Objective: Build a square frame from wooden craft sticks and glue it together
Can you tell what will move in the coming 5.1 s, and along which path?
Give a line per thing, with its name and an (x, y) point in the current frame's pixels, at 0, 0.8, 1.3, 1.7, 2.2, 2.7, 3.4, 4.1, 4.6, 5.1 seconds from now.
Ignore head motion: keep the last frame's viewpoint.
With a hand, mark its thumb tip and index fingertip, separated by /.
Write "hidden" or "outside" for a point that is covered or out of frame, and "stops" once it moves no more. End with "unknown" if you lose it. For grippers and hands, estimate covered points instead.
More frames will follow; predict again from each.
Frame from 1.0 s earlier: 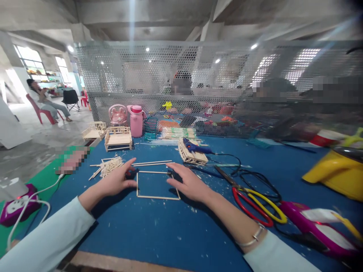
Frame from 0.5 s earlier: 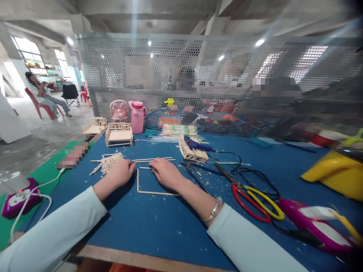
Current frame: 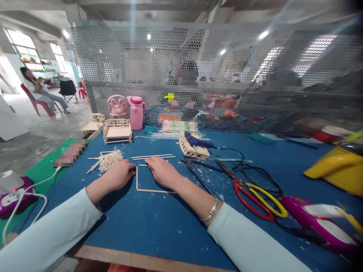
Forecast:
long wooden stick: (144, 165) (143, 165) (143, 165) (143, 165) (156, 167) stops
left hand: (133, 171)/(135, 172) (134, 176)/(136, 168) (135, 177)/(138, 171) (135, 177)/(138, 171) (135, 176)/(137, 171) (138, 192)/(141, 157) (135, 193)/(140, 154) (135, 185)/(139, 152) stops
right hand: (149, 166)/(145, 165) (150, 167)/(147, 168) (150, 168)/(146, 168) (150, 168)/(145, 168) (157, 159)/(149, 156) (188, 188)/(179, 163) (179, 199)/(170, 161) (180, 182)/(178, 179) (184, 188)/(183, 183) (180, 185)/(178, 183)

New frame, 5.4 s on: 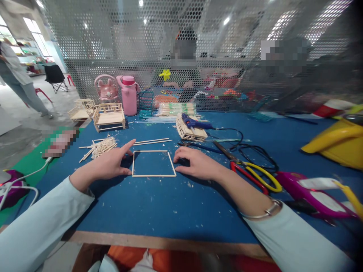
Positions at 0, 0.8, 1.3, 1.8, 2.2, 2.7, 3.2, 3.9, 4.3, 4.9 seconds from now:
left hand: (132, 172)/(136, 140) (131, 160)/(134, 137) (131, 159)/(135, 136) (131, 159)/(136, 137) (130, 160)/(135, 136) (131, 152)/(131, 134) (135, 154)/(131, 137) (130, 154)/(130, 134) (135, 154)/(132, 135) (126, 158)/(135, 145)
right hand: (176, 168)/(175, 165) (180, 157)/(167, 147) (178, 156)/(164, 145) (177, 155)/(164, 146) (181, 158)/(164, 145) stops

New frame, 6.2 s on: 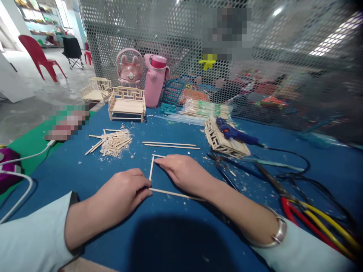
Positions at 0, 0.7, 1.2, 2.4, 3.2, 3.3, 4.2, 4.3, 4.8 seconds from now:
long wooden stick: (161, 156) (160, 156) (160, 156) (159, 157) (174, 159) stops
left hand: (150, 191)/(152, 191) (148, 188)/(150, 173) (149, 187)/(153, 183) (150, 190)/(152, 181) (148, 187)/(148, 183) stops
right hand: (162, 166)/(154, 164) (161, 166)/(153, 164) (161, 167)/(154, 165) (165, 157)/(160, 159) (213, 198)/(211, 200) (212, 198)/(210, 201) (206, 163)/(192, 157) (205, 162)/(191, 157) (203, 162)/(191, 163)

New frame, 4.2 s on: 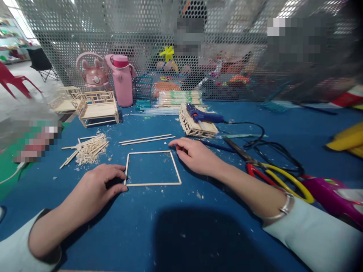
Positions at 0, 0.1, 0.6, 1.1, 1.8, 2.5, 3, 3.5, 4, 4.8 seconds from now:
left hand: (127, 185)/(125, 180) (127, 186)/(126, 179) (127, 186)/(126, 180) (124, 176)/(124, 171) (126, 149)/(130, 150) (128, 149)/(130, 152) (144, 147)/(146, 148) (148, 150)/(148, 153) (147, 150)/(148, 154) (117, 123)/(124, 119)
right hand: (179, 149)/(167, 146) (178, 148)/(166, 147) (177, 148)/(167, 152) (175, 146)/(166, 148) (176, 152)/(172, 151) (174, 154)/(169, 154) (189, 167)/(184, 169) (188, 181)/(186, 185) (185, 181)/(184, 185) (184, 182)/(190, 185)

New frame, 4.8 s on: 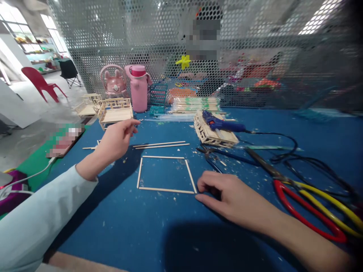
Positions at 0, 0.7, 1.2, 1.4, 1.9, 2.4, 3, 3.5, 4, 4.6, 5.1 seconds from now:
left hand: (134, 129)/(140, 125) (135, 169)/(136, 168) (142, 192)/(141, 168) (143, 190)/(142, 169) (143, 190)/(142, 169) (138, 173)/(141, 166) (135, 173)/(139, 165) (135, 173)/(139, 165) (134, 174)/(138, 164) stops
right hand: (198, 193)/(205, 198) (171, 151)/(167, 155) (166, 158)/(163, 161) (166, 158)/(162, 161) (164, 158)/(161, 161) (210, 164)/(199, 162) (192, 160)/(180, 161) (193, 159)/(181, 156) (205, 177)/(208, 180) (200, 189)/(207, 194) (200, 187)/(207, 193)

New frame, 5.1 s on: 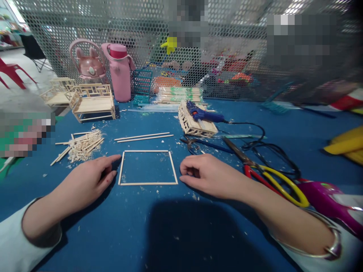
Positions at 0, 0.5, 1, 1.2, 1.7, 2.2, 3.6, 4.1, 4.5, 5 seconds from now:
long wooden stick: (146, 151) (146, 151) (146, 151) (146, 151) (146, 151) (146, 151) (159, 151) stops
blue hot glue gun: (204, 115) (204, 115) (204, 115) (204, 115) (198, 111) (218, 100) hidden (198, 147) (200, 147) (202, 147)
left hand: (116, 171)/(122, 157) (114, 171)/(122, 157) (115, 169)/(122, 156) (111, 158)/(116, 151) (135, 135)/(139, 133) (126, 139)/(133, 137) (150, 149)/(149, 155) (151, 148)/(150, 153) stops
right hand: (182, 175)/(188, 180) (181, 164)/(170, 161) (192, 148)/(211, 157) (221, 125)/(215, 120) (203, 120)/(199, 111) (210, 108)/(209, 116) unknown

